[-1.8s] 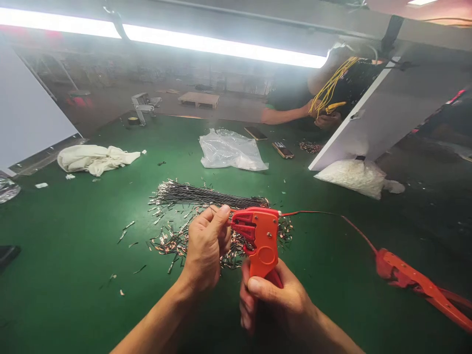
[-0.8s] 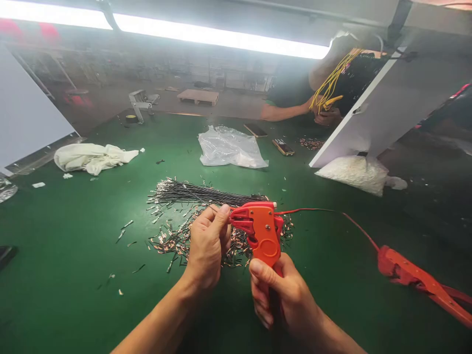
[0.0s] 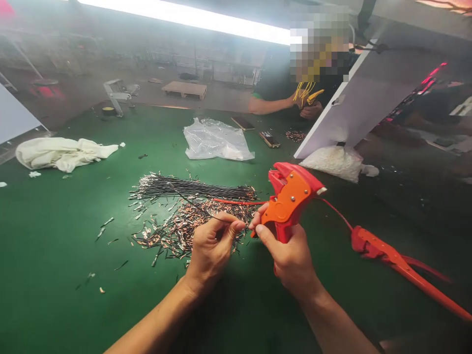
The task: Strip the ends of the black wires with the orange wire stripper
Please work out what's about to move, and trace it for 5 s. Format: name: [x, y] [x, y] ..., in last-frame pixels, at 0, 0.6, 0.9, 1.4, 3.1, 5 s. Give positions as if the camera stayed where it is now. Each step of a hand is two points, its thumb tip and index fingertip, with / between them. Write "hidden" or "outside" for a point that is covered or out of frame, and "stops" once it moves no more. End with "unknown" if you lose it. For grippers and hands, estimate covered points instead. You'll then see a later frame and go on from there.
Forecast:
orange wire stripper: [285, 206] [279, 214] [269, 219] [272, 219] [286, 202] [322, 253]
black wire with metal terminal: [206, 212] [208, 215] [211, 217] [208, 220] [184, 216] hidden
left hand: [244, 223]/[242, 231] [246, 224]/[244, 232] [240, 222]/[240, 231] [243, 223]/[242, 233] [222, 214]/[223, 221] unknown
right hand: [256, 224]/[257, 217] [250, 231]/[249, 226] [246, 237]/[243, 232] [246, 235]/[244, 230] [261, 218]/[260, 212] outside/[170, 316]

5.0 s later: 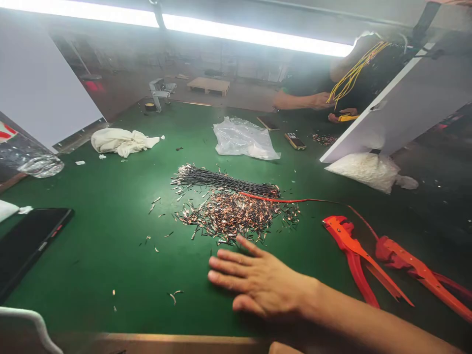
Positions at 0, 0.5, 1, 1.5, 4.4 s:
right hand: [232, 306]/[210, 275] [188, 335]/[166, 312] unknown

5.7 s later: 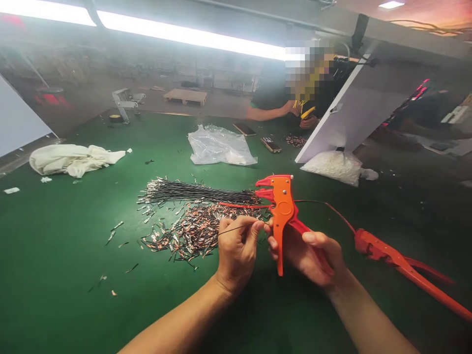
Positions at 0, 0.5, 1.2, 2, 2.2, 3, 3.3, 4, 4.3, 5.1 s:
orange wire stripper: [284, 214] [292, 215] [278, 225] [281, 220] [280, 221] [278, 219] [279, 217] [278, 221] [276, 222] [273, 226]
black wire with metal terminal: [235, 229] [211, 200] [213, 250] [233, 277] [232, 275] [237, 265] [248, 268] [245, 280] [246, 278] [253, 289]
left hand: [257, 222]/[261, 228] [239, 199]/[240, 206] [234, 211]/[236, 216] [247, 227]/[251, 233] [245, 223]/[250, 229] [244, 223]/[249, 230] [247, 224]/[248, 229] [248, 229]/[254, 228] [250, 230]/[256, 228] [258, 235]/[258, 237]
right hand: [302, 237]/[276, 227] [291, 233]/[275, 222] [272, 255]/[257, 245] [280, 250]/[262, 244] [278, 252]/[262, 245] [276, 248]/[262, 243] [277, 246]/[264, 242] [277, 251]/[260, 246] [276, 258]/[259, 251] [273, 257]/[258, 250]

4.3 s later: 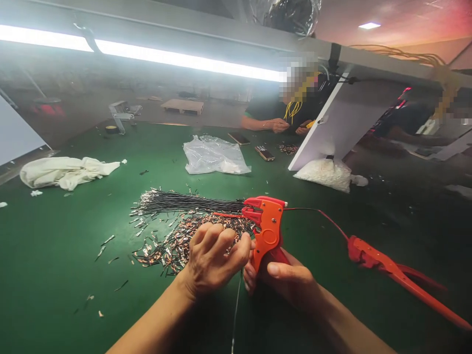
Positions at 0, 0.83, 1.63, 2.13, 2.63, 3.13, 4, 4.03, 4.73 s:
orange wire stripper: [268, 234] [265, 238] [261, 236] [264, 234] [278, 228] [280, 226] [268, 248] stops
black wire with metal terminal: [238, 293] [246, 305] [250, 295] [221, 271] [223, 225] [224, 214] [225, 210] [226, 210] [228, 213]
left hand: [243, 242]/[248, 241] [251, 247]/[251, 250] [247, 248]/[251, 248] [245, 234]/[245, 241] [250, 236]/[249, 244] [240, 220]/[238, 234] [216, 202]/[224, 207] [217, 202]/[225, 208] [227, 209]/[229, 217]
right hand: [269, 271]/[252, 264] [266, 270]/[251, 263] [257, 255]/[256, 273] [261, 250]/[256, 267] [274, 252]/[252, 240] [273, 253]/[252, 237] [270, 289]/[239, 266] [270, 289]/[239, 267] [268, 289]/[255, 284]

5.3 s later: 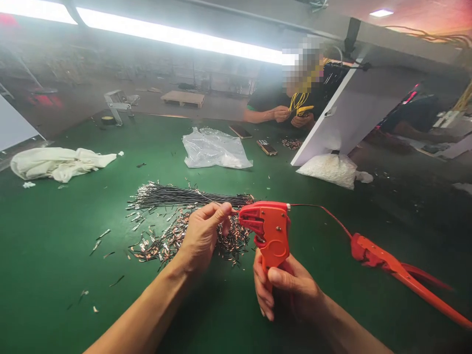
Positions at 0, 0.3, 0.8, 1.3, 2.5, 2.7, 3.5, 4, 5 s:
orange wire stripper: [275, 245] [275, 244] [274, 242] [290, 232] [280, 229] [273, 241] [272, 247] [268, 248] [269, 253]
black wire with metal terminal: [233, 208] [233, 210] [232, 211] [223, 210] [209, 187] [202, 189] [222, 206] [227, 207] [228, 211]
left hand: [234, 206]/[229, 220] [234, 206]/[234, 217] [235, 208]/[228, 219] [245, 215]/[236, 235] [224, 201]/[223, 209] [216, 194]/[220, 199] [214, 197]/[222, 195] [220, 203]/[226, 205] [226, 207]/[231, 215]
right hand: [267, 273]/[263, 283] [269, 266]/[266, 285] [272, 270]/[255, 273] [286, 255]/[257, 232] [277, 256]/[252, 238] [275, 281]/[247, 255] [275, 290]/[245, 263] [273, 290]/[243, 268] [265, 286]/[249, 287]

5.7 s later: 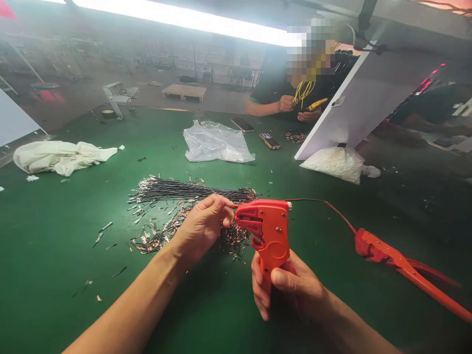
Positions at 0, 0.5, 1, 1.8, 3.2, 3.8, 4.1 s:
orange wire stripper: [274, 245] [273, 239] [271, 235] [274, 231] [277, 225] [286, 221] [279, 229]
black wire with metal terminal: [229, 204] [227, 205] [222, 202] [208, 193] [199, 187] [191, 182] [180, 175]
left hand: [227, 201]/[231, 209] [227, 199]/[233, 206] [228, 199]/[230, 208] [222, 192]/[225, 200] [222, 191]/[219, 208] [216, 186]/[216, 200] [207, 180]/[210, 194]
right hand: [270, 275]/[259, 286] [270, 263]/[267, 277] [267, 261]/[266, 275] [273, 257]/[248, 244] [280, 256]/[251, 229] [288, 253]/[256, 223] [275, 272]/[246, 254]

